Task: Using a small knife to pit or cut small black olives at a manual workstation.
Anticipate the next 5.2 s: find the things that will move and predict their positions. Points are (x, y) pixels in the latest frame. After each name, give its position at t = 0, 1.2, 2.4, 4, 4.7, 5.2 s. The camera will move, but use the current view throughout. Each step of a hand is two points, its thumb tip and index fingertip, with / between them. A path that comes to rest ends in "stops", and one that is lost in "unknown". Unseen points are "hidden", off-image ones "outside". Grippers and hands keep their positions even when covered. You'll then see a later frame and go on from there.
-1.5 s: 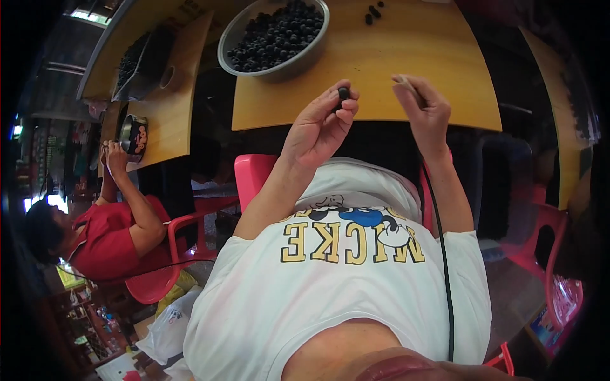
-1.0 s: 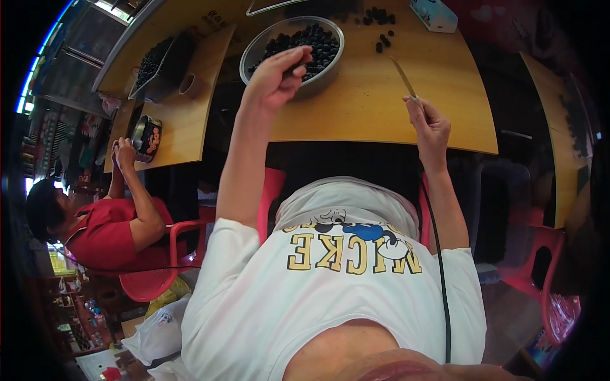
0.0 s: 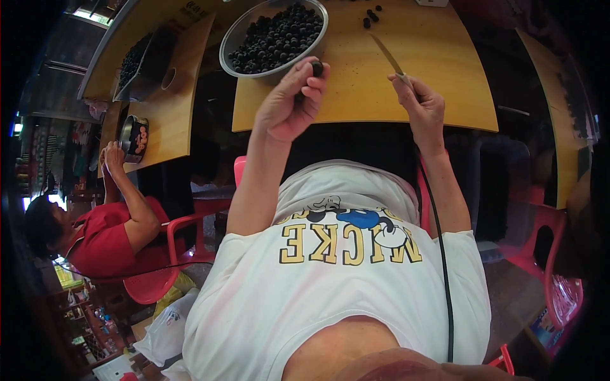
small knife: (396, 66) (350, 105) (401, 59) (348, 108) (353, 106) (353, 108)
black olive: (316, 68) (340, 93) outside hidden hidden hidden
left hand: (301, 66)/(312, 58) (327, 91)/(338, 86) outside (336, 95)/(347, 86) (331, 97)/(341, 89) (329, 106)/(338, 92)
right hand: (397, 83)/(391, 78) (363, 116)/(363, 89) (409, 75)/(410, 66) (362, 120)/(359, 88) (366, 118)/(365, 95) (367, 118)/(366, 95)

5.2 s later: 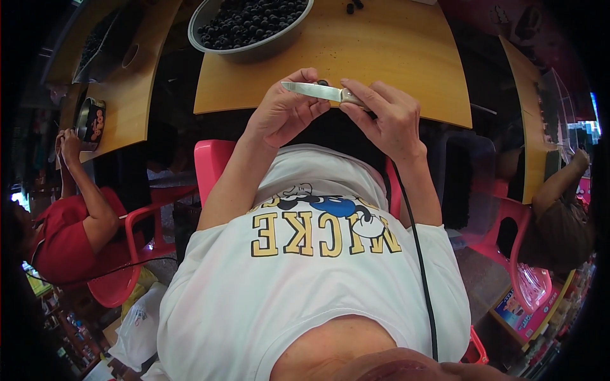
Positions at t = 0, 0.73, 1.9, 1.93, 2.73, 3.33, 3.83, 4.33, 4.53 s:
small knife: (333, 93) (389, 52) (336, 88) (334, 88) (357, 63) (379, 54) (371, 55) (369, 55) (379, 54)
black olive: (322, 84) (239, 27) hidden hidden hidden hidden hidden hidden hidden
black olive: hidden hidden (327, 72) (326, 73) (314, 80) (254, 41) hidden hidden hidden
left hand: (308, 90)/(317, 76) (228, 19)/(240, 9) (314, 70)/(323, 69) (314, 71)/(323, 70) (304, 78)/(314, 71) (252, 21)/(264, 20) (259, 7)/outside (259, 9)/(255, 6) outside
right hand: (347, 105)/(349, 82) (397, 68)/(393, 59) (351, 98)/(355, 77) (350, 99)/(353, 77) (369, 80)/(375, 65) (388, 70)/(392, 62) (381, 71)/(386, 62) (379, 70)/(384, 60) (385, 69)/(387, 58)

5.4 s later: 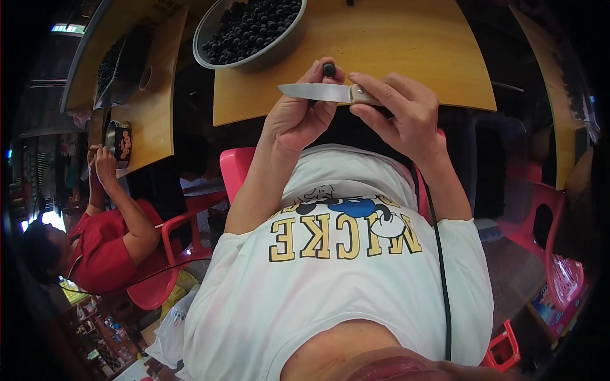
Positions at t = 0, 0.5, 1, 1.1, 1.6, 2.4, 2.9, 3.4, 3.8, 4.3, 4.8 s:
small knife: (339, 93) (341, 88) (372, 50) (404, 36) (388, 39) (392, 39) (391, 41) (343, 92) (343, 86) (348, 68) (384, 39)
black olive: (329, 70) (332, 75) (326, 88) (325, 82) (309, 107) hidden hidden hidden hidden hidden hidden
black olive: hidden hidden hidden hidden hidden hidden (269, 13) (325, 62) (330, 72) (320, 75) (266, 42)
left hand: (306, 64)/(323, 62) (314, 76)/(326, 68) (310, 83)/(323, 77) (309, 80)/(324, 73) (306, 89)/(314, 85) (251, 23)/(250, 18) (261, 20)/(269, 7) (311, 66)/(321, 56) (310, 74)/(321, 67) (306, 76)/(315, 68) (254, 40)/(264, 30)
right hand: (358, 105)/(358, 76) (357, 99)/(359, 72) (388, 68)/(393, 51) (403, 54)/(407, 44) (403, 57)/(403, 47) (404, 54)/(403, 46) (400, 56)/(400, 48) (363, 97)/(362, 72) (360, 97)/(360, 71) (372, 80)/(374, 61) (397, 55)/(398, 47)

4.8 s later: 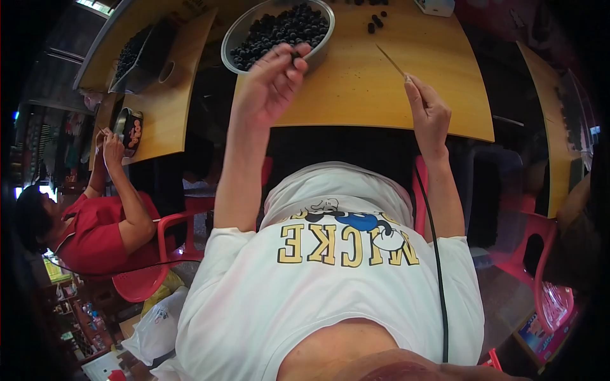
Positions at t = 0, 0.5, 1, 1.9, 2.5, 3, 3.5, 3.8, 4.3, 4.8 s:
small knife: (398, 69) (395, 72) (396, 73) (374, 91) (356, 107) (358, 103) (356, 103) (388, 80) (383, 82) (356, 108)
black olive: hidden hidden (329, 62) (341, 92) (337, 93) (340, 92) (337, 91) stops
left hand: (284, 55)/(294, 47) (307, 33)/(302, 28) (320, 58)/(331, 55) (328, 88)/(338, 89) (324, 90)/(333, 89) (326, 91)/(336, 93) (326, 90)/(335, 89) (321, 91)/(330, 88) (326, 97)/(330, 87) (319, 92)/(328, 83)

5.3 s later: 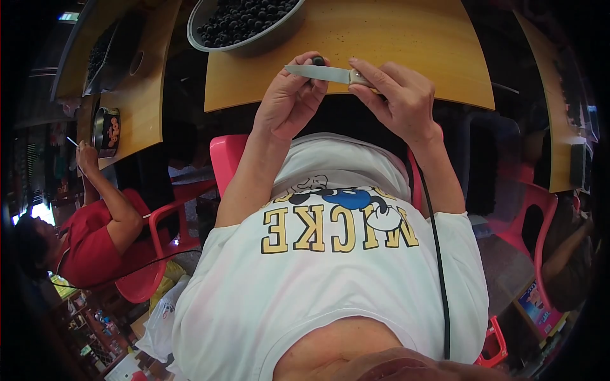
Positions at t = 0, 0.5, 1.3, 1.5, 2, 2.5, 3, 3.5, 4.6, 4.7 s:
small knife: (339, 75) (340, 74) (384, 35) (393, 31) (387, 32) (384, 34) (396, 29) (379, 37) (352, 50) (371, 40)
black olive: (317, 62) (316, 62) (321, 72) (298, 61) hidden hidden hidden hidden hidden hidden
black olive: hidden hidden hidden hidden hidden outside (318, 47) (328, 63) (324, 74) (327, 77)
left hand: (298, 67)/(311, 54) (301, 66)/(311, 56) (310, 69)/(326, 59) (284, 58)/(299, 50) outside outside (304, 46)/(322, 38) (312, 57)/(325, 52) (307, 70)/(323, 65) (308, 70)/(324, 65)
right hand: (355, 87)/(355, 61) (355, 85)/(354, 61) (400, 50)/(401, 40) (404, 49)/(405, 39) (399, 48)/(400, 38) (397, 48)/(398, 40) (409, 43)/(393, 35) (393, 54)/(379, 44) (371, 68)/(374, 48) (379, 61)/(383, 42)

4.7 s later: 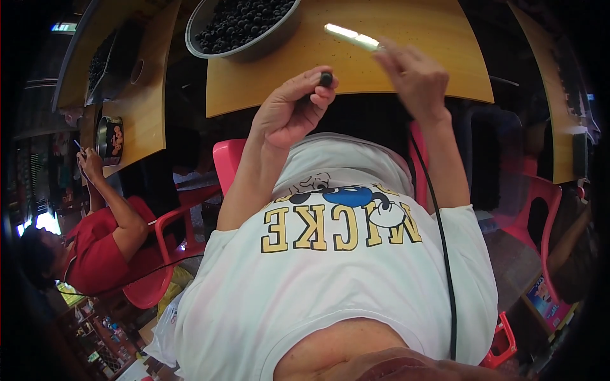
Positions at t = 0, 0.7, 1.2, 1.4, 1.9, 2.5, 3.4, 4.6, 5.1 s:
small knife: (367, 41) (390, 30) (393, 27) (388, 29) (385, 31) (383, 34) (367, 43) (340, 70) (387, 29)
black olive: hidden hidden hidden hidden hidden hidden (322, 43) (318, 59) (305, 61)
left hand: (307, 73)/(322, 67) outside outside (260, 10)/(266, 4) (264, 13)/(271, 8) (265, 7)/(271, 1) (306, 44)/(317, 34) (301, 60)/(315, 56) (296, 64)/(308, 46)
right hand: (376, 61)/(379, 42) (403, 47)/(402, 37) (406, 45)/(404, 36) (401, 46)/(399, 37) (397, 46)/(396, 37) (394, 47)/(393, 39) (384, 58)/(380, 42) (356, 83)/(357, 57) (395, 46)/(397, 36)

